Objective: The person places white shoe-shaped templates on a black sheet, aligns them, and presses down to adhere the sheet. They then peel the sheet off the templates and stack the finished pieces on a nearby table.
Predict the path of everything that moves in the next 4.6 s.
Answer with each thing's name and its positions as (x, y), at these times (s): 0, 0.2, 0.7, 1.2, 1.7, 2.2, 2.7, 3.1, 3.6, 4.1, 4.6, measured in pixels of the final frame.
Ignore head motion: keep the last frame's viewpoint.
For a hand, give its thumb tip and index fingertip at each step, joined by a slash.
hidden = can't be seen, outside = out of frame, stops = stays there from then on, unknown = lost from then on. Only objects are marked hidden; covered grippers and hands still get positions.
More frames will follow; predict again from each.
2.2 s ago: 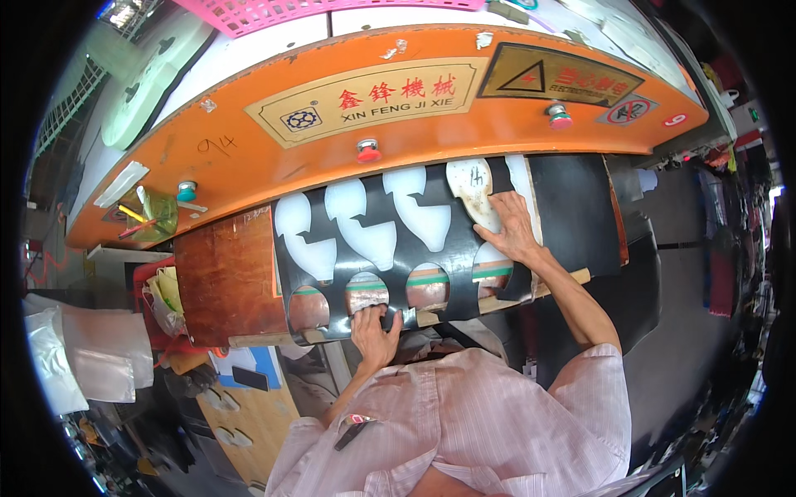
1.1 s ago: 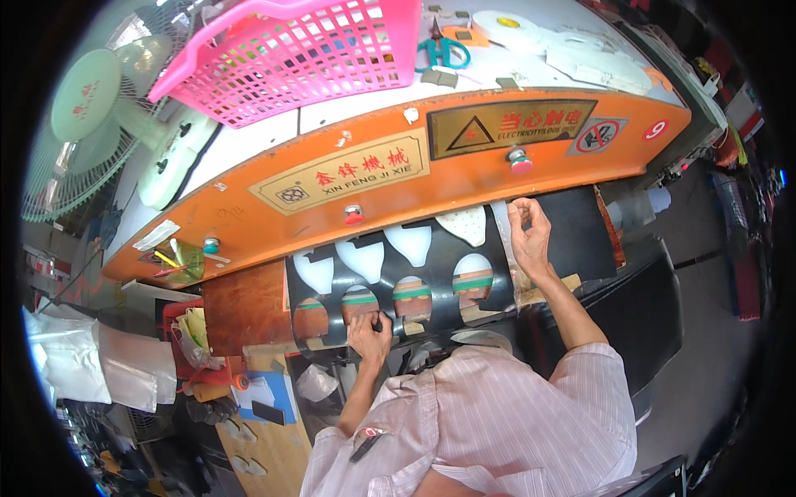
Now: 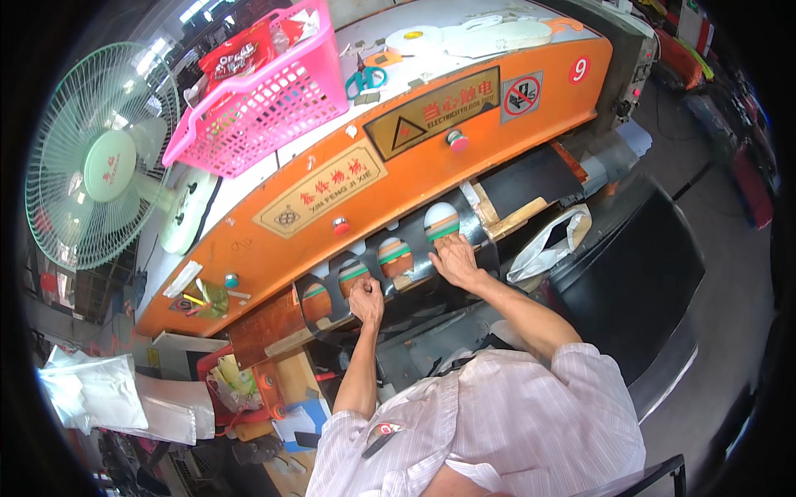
white shoe-shaped cutting template: (433, 208) (433, 208) (446, 256) (520, 243) (551, 262) (551, 262) (551, 262) (554, 249) (447, 281) (366, 334) (365, 312)
black sheet with cutouts: (379, 263) (387, 262) (406, 305) (415, 318) (422, 317) (423, 325) (432, 332) (426, 329) (424, 325) (439, 334) (429, 318)
black shoe-shaped cut piece: hidden hidden hidden (468, 291) (484, 317) (485, 317) (272, 337) (313, 393) (296, 384) stops
sliding wooden table with white cutting board: (386, 255) (396, 256) (413, 299) stops
left hand: (371, 279)/(368, 287) (384, 300)/(383, 305) (433, 338)/(429, 328) (491, 314)/(476, 288) (514, 359)/(502, 326) (505, 342)/(515, 324) (289, 347)/(292, 337) (322, 419)/(322, 400) (356, 357)/(345, 344) (363, 366)/(350, 357) (437, 380)/(430, 376)
right hand: (432, 256)/(439, 249) (446, 275)/(450, 267) (463, 289)/(463, 259) (529, 265)/(526, 257) (544, 332)/(551, 331) (541, 326)/(537, 343) (570, 298)/(579, 285) (572, 274)/(577, 253) (485, 305)/(475, 279) (398, 347)/(382, 329) (458, 286)/(456, 277)

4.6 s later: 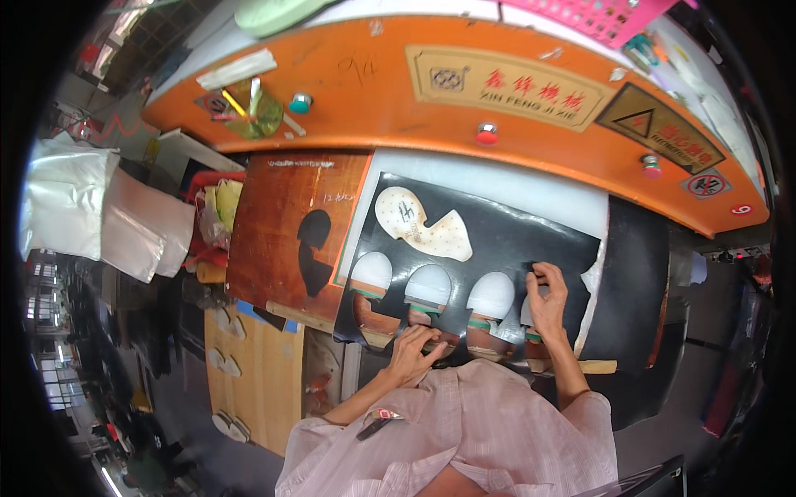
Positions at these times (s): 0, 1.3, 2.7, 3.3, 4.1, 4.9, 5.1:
white shoe-shaped cutting template: (419, 227) hidden (513, 263) (535, 243) (535, 243) (535, 243) (518, 275)
black sheet with cutouts: (466, 271) (468, 203) (457, 295) (466, 244) (488, 213) (484, 236) (462, 275)
sliding wooden table with white cutting board: (473, 242) (481, 193) (477, 241) (482, 241) (521, 214) (506, 245) (494, 263)
left hand: (444, 344)/(439, 336) (464, 223)/(454, 227) (437, 346)/(429, 357) (434, 301)/(426, 310) (441, 219)/(433, 235) (439, 293)/(433, 292) (430, 312)/(429, 304)
right hand: (531, 276)/(535, 267) (598, 241)/(589, 255) (529, 305)/(532, 274) (606, 277)/(611, 272) (584, 259)/(588, 262) (563, 300)/(575, 298) (519, 297)/(549, 271)

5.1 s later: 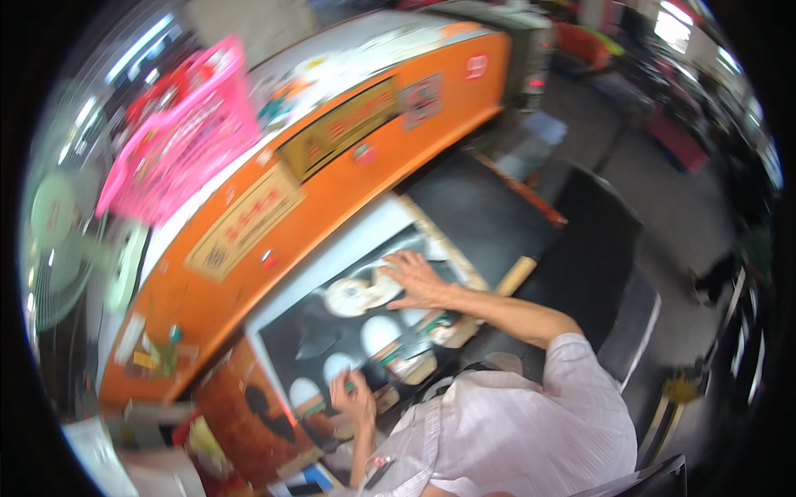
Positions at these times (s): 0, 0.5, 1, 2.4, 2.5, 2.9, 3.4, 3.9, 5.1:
white shoe-shaped cutting template: (362, 293) (375, 316) (474, 235) (483, 237) stops
black sheet with cutouts: (354, 333) (391, 375) (385, 372) (394, 355) (394, 360) (413, 369) (403, 365) (394, 355) (427, 361)
black shoe-shaped cut piece: hidden hidden (394, 320) (376, 313) (333, 334) (285, 378) (359, 379) (361, 388) (212, 402)
black shoe-shaped cut piece: (302, 342) (302, 342) (302, 342) (302, 342) (302, 342) (302, 342) (327, 369) (350, 392) (222, 401)
left hand: (353, 371)/(348, 367) (346, 340)/(332, 335) (411, 327)/(388, 307) (368, 320)/(380, 316) (307, 329)/(321, 322) (305, 385)/(291, 359) (370, 395)/(354, 367) (377, 399)/(362, 373) (225, 402)/(231, 401)
right hand: (392, 304)/(387, 269) (410, 333)/(392, 303) (483, 258)/(490, 238) (445, 296)/(463, 283) (454, 298)/(475, 289) (447, 299)/(450, 277) (386, 374)/(396, 363) (376, 371)/(387, 369) (400, 359)/(413, 369)

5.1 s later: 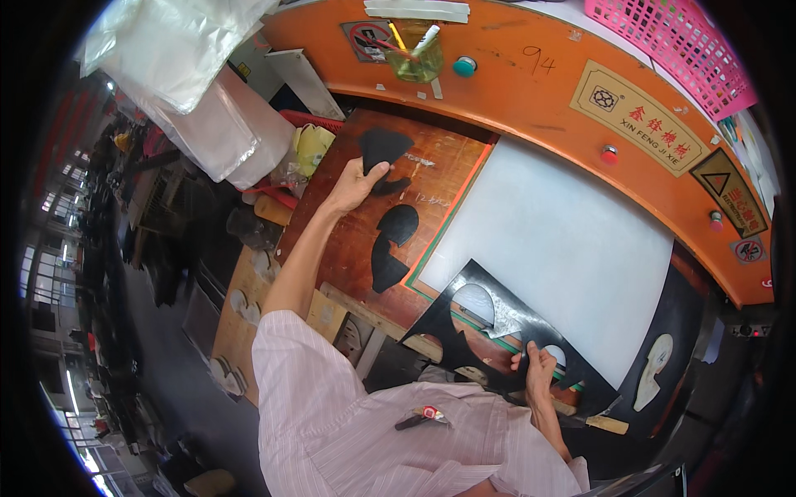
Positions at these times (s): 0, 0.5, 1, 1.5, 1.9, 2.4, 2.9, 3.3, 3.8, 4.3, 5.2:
black sheet with cutouts: (510, 343) (508, 347) (501, 344) (483, 327) (474, 313) (470, 318) (488, 395) (438, 472) (420, 462) stops
black shoe-shaped cut piece: (383, 157) (386, 244) (403, 232) (403, 232) (403, 232) hidden hidden hidden hidden hidden hidden
black shoe-shaped cut piece: (384, 163) (386, 249) (393, 237) hidden hidden hidden hidden hidden hidden hidden hidden
left hand: (387, 168)/(389, 171) (360, 267)/(367, 244) (397, 252)/(378, 231) (416, 261)/(405, 249) (437, 285)/(431, 275) (437, 282)/(433, 276) (518, 431)/(517, 427) (443, 495)/outside (458, 422)/(460, 419) (494, 401)/(493, 396) (445, 425)/(457, 423)
right hand: (531, 341)/(524, 357) (530, 343)/(524, 359) (521, 342)/(513, 355) (508, 342)/(508, 350) (573, 384)/(609, 384) (547, 421)/(548, 425) outside outside (380, 446)/(376, 442) (373, 420)/(371, 414) (368, 425)/(368, 420)

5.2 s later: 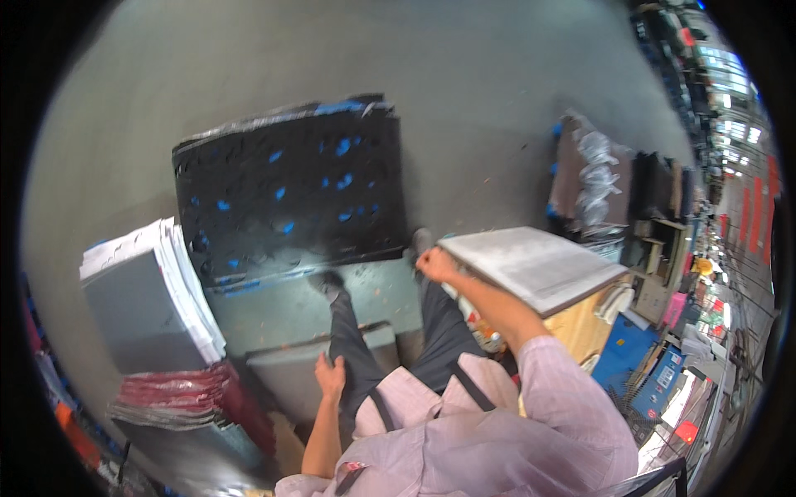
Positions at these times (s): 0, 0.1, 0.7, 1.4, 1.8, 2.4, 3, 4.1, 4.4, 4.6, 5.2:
uncut glossy black sheet: (187, 454) (187, 454) (187, 454) (187, 454) (187, 454) (187, 454) (192, 463) outside outside outside outside
left hand: (338, 355)/(321, 350) (343, 352)/(324, 350) (340, 349)/(329, 347) (345, 339)/(336, 340) (372, 351)/(355, 350) (346, 401)/(347, 396) (342, 422)/(342, 415) outside outside outside outside
right hand: (417, 262)/(420, 263) (406, 250)/(414, 248) (388, 203)/(396, 207) (418, 233)/(432, 235) (425, 293)/(428, 295) (275, 356)/(283, 350) (226, 398)/(224, 380) (214, 433)/(209, 440) (271, 476)/(259, 463) outside/(301, 496) outside

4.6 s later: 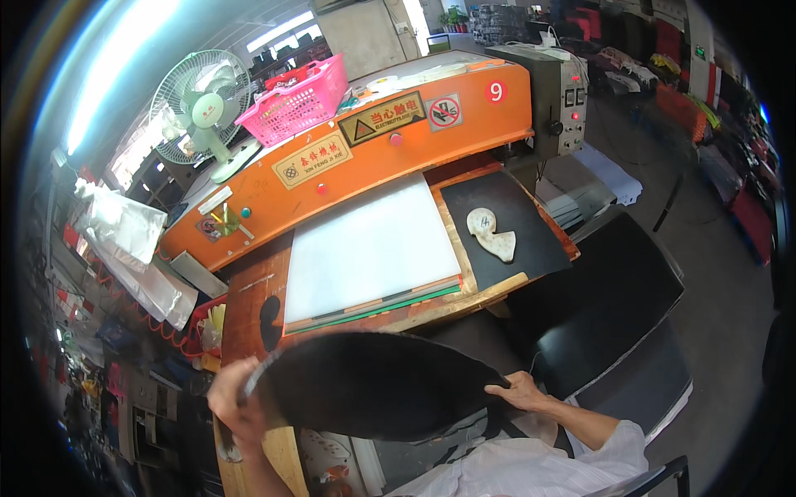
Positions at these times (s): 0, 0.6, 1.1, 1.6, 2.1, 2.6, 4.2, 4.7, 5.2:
white shoe-shaped cutting template: (490, 235) (490, 235) (490, 235) (490, 235) (490, 235) (493, 239) (320, 274) (318, 248) hidden
uncut glossy black sheet: (373, 385) (420, 262) (388, 255) (366, 264) (364, 259) (370, 247) (353, 247) (353, 247) hidden
sliding wooden table with white cutting board: (369, 251) (369, 251) (369, 251) (369, 251) (369, 251) (369, 251) (369, 251) (348, 234) (348, 227)
left hand: (254, 372)/(248, 364) (340, 308)/(329, 299) (313, 332)/(314, 338) (303, 311)/(301, 316) (313, 312)/(301, 301) (304, 314)/(294, 300) (301, 323)/(299, 313) (311, 288)/(312, 288) (308, 269)/(308, 269)
right hand: (488, 389)/(505, 394) (505, 329)/(509, 335) (500, 282)/(503, 284) (467, 263)/(475, 266) (443, 275)/(449, 255) (512, 272)/(513, 243) (309, 294)/(311, 277) (395, 156)/(400, 160) (397, 163)/(404, 168)

